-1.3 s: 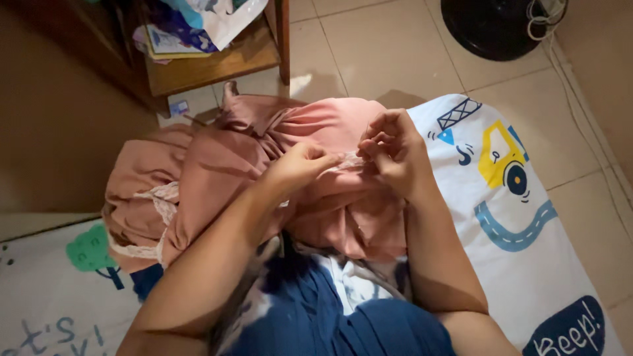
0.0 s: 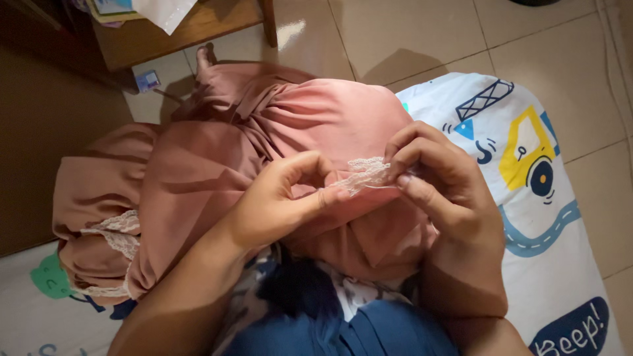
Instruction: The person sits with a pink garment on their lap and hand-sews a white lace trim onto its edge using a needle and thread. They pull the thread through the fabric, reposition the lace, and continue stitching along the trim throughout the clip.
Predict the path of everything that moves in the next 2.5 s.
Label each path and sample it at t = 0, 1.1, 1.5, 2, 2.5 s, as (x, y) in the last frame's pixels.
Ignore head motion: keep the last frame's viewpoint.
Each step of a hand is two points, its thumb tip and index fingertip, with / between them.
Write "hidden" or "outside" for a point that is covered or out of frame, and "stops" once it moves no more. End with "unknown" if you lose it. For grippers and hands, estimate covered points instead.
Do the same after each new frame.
pink garment with white lace trim: (252, 163) (247, 173) stops
sewing needle with thread: (386, 178) (378, 172) (375, 168) (377, 168) (382, 171)
left hand: (347, 194)/(336, 190) (342, 194)/(343, 170) (342, 189)/(346, 185) (342, 189)/(338, 189) (339, 194)/(346, 191)
right hand: (403, 190)/(400, 179) (375, 178)/(381, 164) (387, 180)/(391, 172) (383, 180)/(389, 171) (390, 179)/(390, 172)

